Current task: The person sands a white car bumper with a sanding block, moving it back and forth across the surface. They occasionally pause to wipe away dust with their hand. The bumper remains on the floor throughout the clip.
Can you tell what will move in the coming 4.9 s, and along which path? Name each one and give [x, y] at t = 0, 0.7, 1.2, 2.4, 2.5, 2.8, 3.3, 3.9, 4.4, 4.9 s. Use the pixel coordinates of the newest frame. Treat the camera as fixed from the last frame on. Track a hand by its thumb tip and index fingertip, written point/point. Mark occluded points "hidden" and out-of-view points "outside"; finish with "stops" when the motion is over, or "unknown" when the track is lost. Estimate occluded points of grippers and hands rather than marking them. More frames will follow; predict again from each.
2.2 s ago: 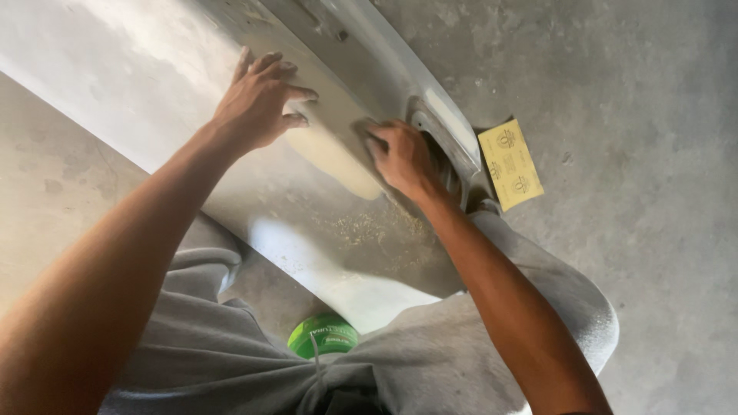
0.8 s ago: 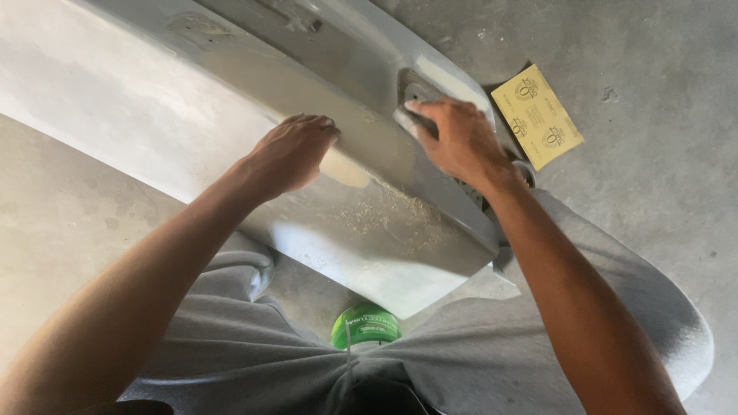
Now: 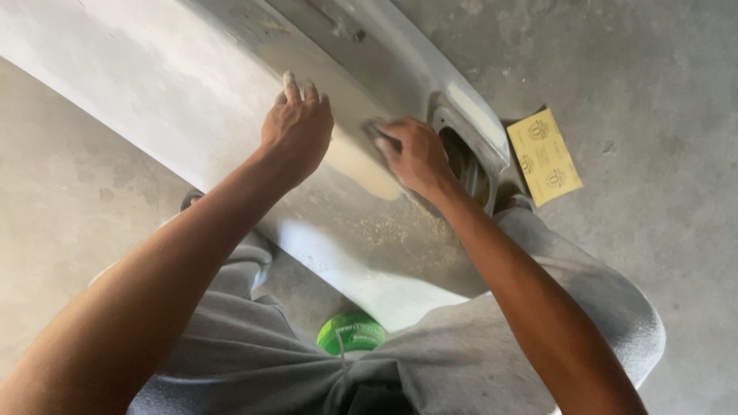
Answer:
sanding block wrapped in gray sandpaper: [382, 137] [381, 140] [375, 137] [380, 141] [384, 141] [378, 143] [376, 145] [376, 145] [367, 148] [367, 148]
left hand: [321, 132]/[315, 100] [328, 133]/[319, 94] [327, 135]/[319, 97] [329, 135]/[321, 96] [328, 132]/[320, 94] [329, 134]/[321, 93] [334, 143]/[320, 98] [328, 145]/[319, 96] stops
right hand: [377, 142]/[373, 125] [380, 147]/[372, 128] [384, 149]/[381, 125] [378, 148]/[376, 126] [384, 148]/[384, 131] [386, 151]/[380, 132] [373, 152]/[369, 136] [376, 150]/[370, 133] [370, 150]/[368, 136] [373, 156]/[370, 145]

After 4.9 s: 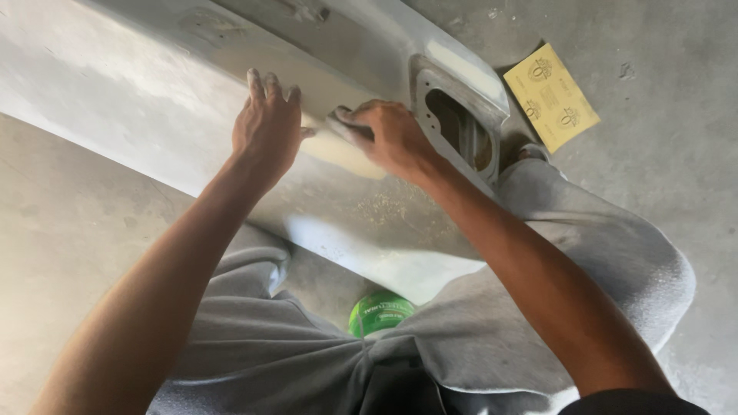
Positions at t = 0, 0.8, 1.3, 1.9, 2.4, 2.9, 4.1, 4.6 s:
sanding block wrapped in gray sandpaper: [348, 127] [370, 118] [371, 117] [357, 122] [373, 115] [393, 110] [341, 116] [334, 124]
right hand: [356, 134]/[352, 123] [367, 125]/[366, 121] [365, 126]/[364, 118] [360, 133]/[347, 114] [359, 124]/[358, 118] [379, 114]/[386, 112] [341, 121]/[338, 101] [337, 137]/[330, 118]

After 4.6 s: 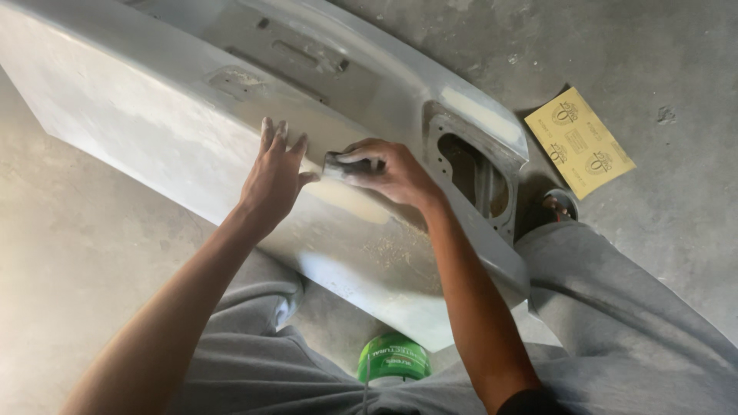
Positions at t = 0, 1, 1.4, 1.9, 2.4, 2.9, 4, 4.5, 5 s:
sanding block wrapped in gray sandpaper: [349, 168] [378, 158] [364, 175] [378, 155] [399, 155] [386, 161] [374, 152] [368, 150] [355, 133]
left hand: [316, 178]/[303, 135] [317, 176]/[304, 133] [318, 175]/[305, 132] [323, 164]/[308, 122] [337, 178]/[367, 158] [331, 161]/[350, 150] [313, 149]/[308, 117] [309, 154]/[308, 128] [306, 159]/[310, 130]
right hand: [351, 181]/[346, 162] [373, 168]/[365, 152] [360, 188]/[348, 169] [371, 165]/[372, 147] [394, 156]/[399, 143] [381, 168]/[383, 150] [375, 161]/[376, 145] [369, 160]/[366, 138] [364, 146]/[368, 131]

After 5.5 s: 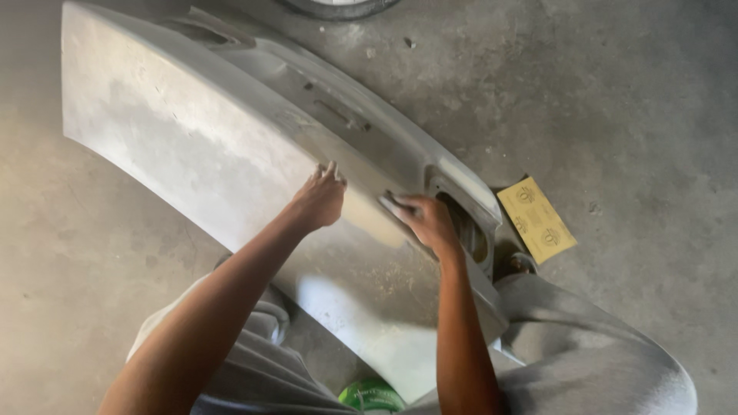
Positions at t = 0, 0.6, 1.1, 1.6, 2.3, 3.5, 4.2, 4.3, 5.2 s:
sanding block wrapped in gray sandpaper: [398, 207] [392, 203] [396, 210] [382, 200] [381, 197] [388, 204] [567, 233] [555, 246] [583, 306]
left hand: [331, 200]/[338, 187] [332, 196]/[341, 178] [335, 198]/[343, 180] [330, 202]/[347, 178] [334, 202]/[338, 185] [328, 199]/[343, 179] [352, 198]/[375, 190] [352, 204]/[377, 198] [304, 191]/[321, 175]
right hand: [385, 205]/[385, 194] [383, 204]/[384, 193] [387, 198]/[380, 183] [389, 206]/[381, 197] [390, 205]/[386, 199] [396, 205]/[395, 193] [583, 245]/[571, 233] [570, 254]/[554, 244] [609, 324]/[588, 299]

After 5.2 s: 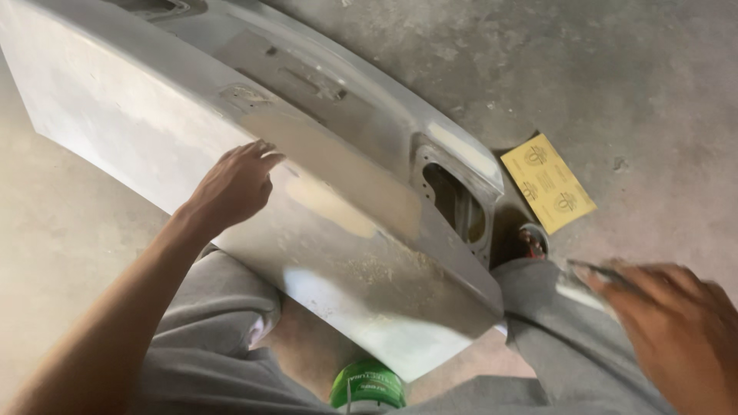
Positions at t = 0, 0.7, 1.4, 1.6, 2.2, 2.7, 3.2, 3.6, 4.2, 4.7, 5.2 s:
sanding block wrapped in gray sandpaper: [594, 287] [602, 333] [592, 345] [590, 345] [588, 345] [586, 345] [586, 345] [581, 329] [403, 197] [387, 174] [386, 172]
left hand: [262, 176]/[281, 155] [304, 215]/[334, 193] [315, 203]/[341, 196] [324, 202]/[337, 197] [322, 194]/[342, 194] [320, 194]/[341, 197] [331, 198]/[338, 202] [339, 202]/[338, 210] [337, 195]/[352, 190] [317, 161]/[332, 148] [315, 161]/[329, 149]
right hand: [624, 309]/[600, 279] [594, 320]/[569, 295] [580, 329]/[559, 305] [578, 329]/[557, 305] [574, 330]/[555, 306] [570, 330]/[552, 306] [568, 330]/[552, 307] [570, 331]/[550, 306] [404, 206]/[396, 181] [386, 180]/[385, 161] [382, 181]/[381, 164]

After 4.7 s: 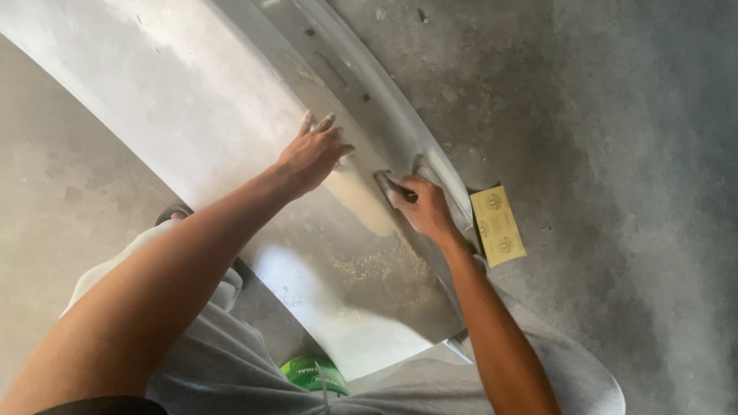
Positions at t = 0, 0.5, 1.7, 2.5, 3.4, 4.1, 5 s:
sanding block wrapped in gray sandpaper: [393, 188] [394, 186] [383, 186] [374, 190] stops
left hand: [336, 156]/[352, 148] [334, 156]/[349, 148] [331, 171]/[342, 152] [325, 172]/[339, 153] stops
right hand: [393, 193]/[394, 176] [390, 193]/[391, 178] [379, 197]/[378, 179] [376, 199]/[376, 184] stops

